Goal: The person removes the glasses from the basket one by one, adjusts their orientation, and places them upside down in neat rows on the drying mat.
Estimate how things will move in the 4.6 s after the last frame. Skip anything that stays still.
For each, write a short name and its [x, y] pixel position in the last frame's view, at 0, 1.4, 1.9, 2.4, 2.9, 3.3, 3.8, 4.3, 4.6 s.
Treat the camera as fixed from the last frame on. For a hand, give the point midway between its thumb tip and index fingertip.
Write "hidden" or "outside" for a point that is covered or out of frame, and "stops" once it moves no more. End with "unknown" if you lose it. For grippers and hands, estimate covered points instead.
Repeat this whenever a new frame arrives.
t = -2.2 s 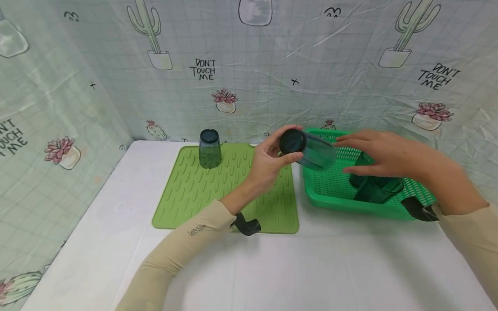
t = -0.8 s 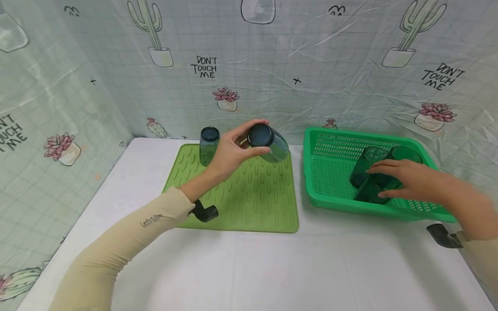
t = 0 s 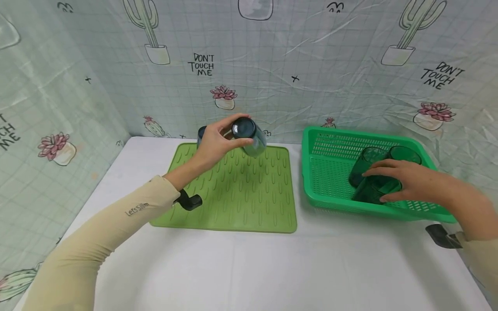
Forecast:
dark teal drinking glass: [250, 136] [241, 142] [241, 141] [241, 143] [243, 148] stops

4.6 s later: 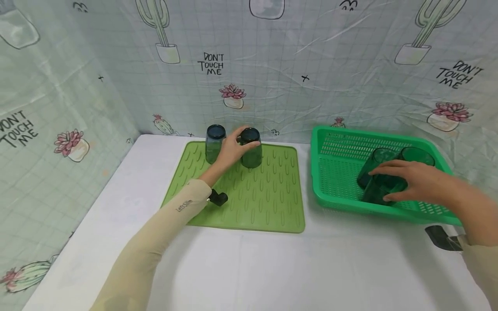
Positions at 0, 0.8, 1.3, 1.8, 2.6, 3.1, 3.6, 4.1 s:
dark teal drinking glass: [383, 187] [375, 185] [377, 182] [376, 181] [377, 180] [380, 178] [378, 174] [378, 173]
left hand: [252, 133] [254, 133] [253, 130] [251, 131] [254, 133] [255, 134] [258, 128] [265, 127]
right hand: [377, 188] [371, 189] [373, 186] [372, 184] [374, 182] [375, 179] [374, 175] [373, 171]

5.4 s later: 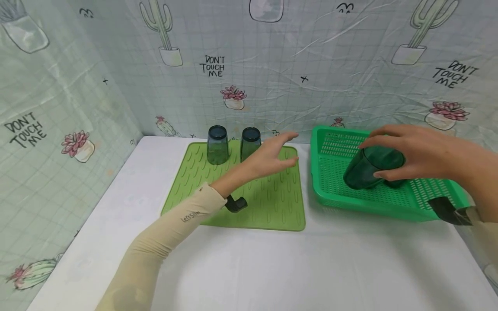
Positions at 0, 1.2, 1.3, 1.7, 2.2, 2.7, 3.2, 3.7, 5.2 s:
dark teal drinking glass: [373, 167] [354, 161] [352, 160] [349, 156] [341, 156] [340, 160] [340, 164] [342, 165] [338, 156]
left hand: [297, 146] [338, 164] [338, 164] [335, 161] [331, 160] [333, 162] [336, 162] [337, 163] [322, 141]
right hand: [367, 165] [357, 161] [357, 160] [360, 156] [356, 156] [351, 157] [345, 159] [342, 164] [339, 157]

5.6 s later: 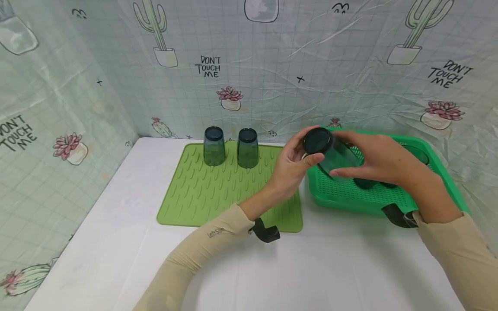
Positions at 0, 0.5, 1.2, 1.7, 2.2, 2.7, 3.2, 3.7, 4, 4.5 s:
dark teal drinking glass: [331, 153] [323, 150] [308, 146] [302, 145] [294, 144] [289, 143] [286, 144] stops
left hand: [317, 140] [312, 137] [299, 135] [295, 134] [289, 133] [285, 133] stops
right hand: [332, 156] [334, 155] [361, 154] [373, 161] stops

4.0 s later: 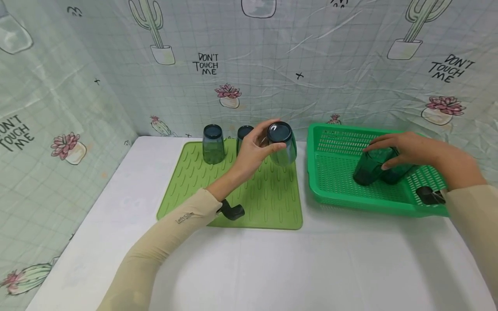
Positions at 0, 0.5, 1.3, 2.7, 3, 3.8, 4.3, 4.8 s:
left hand: [279, 132] [282, 130] [287, 130] [290, 126] [289, 128] [289, 131] stops

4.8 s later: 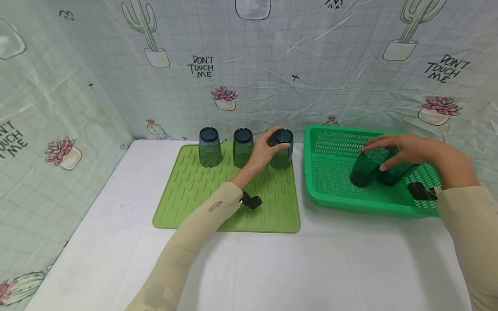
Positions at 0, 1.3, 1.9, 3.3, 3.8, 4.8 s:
dark teal drinking glass: [369, 166] [369, 166] [369, 168] [365, 159] [355, 154] [347, 155]
left hand: [284, 134] [284, 137] [284, 136] [306, 137] [330, 154] [327, 161]

